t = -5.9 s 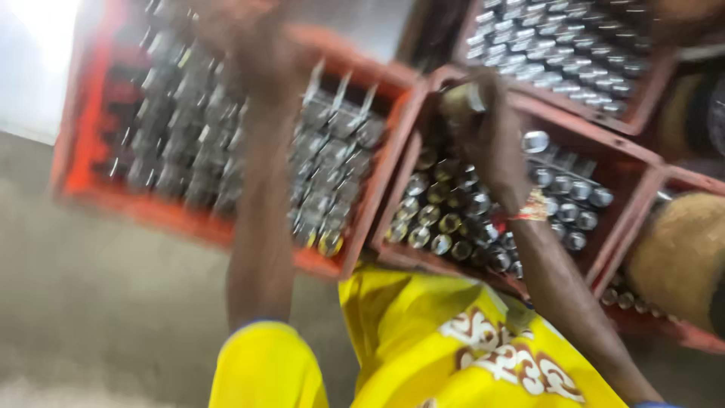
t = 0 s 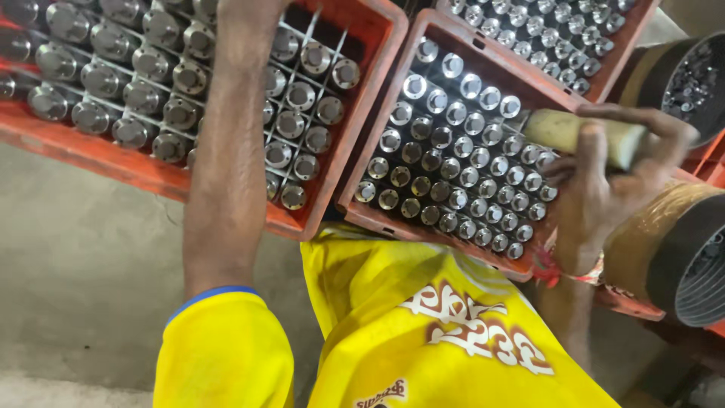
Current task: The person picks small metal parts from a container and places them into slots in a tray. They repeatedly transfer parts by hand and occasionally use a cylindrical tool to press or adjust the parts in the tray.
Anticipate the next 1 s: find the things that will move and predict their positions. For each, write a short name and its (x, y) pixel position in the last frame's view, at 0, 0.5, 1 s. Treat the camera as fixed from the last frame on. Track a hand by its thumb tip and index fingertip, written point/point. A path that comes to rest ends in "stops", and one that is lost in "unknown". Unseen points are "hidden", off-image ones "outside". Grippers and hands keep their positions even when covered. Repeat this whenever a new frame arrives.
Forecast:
pale cylindrical pressing tool: (581, 136) (477, 117) (485, 82)
right hand: (574, 128)/(602, 118) (499, 110)/(524, 100) (489, 65)/(508, 56)

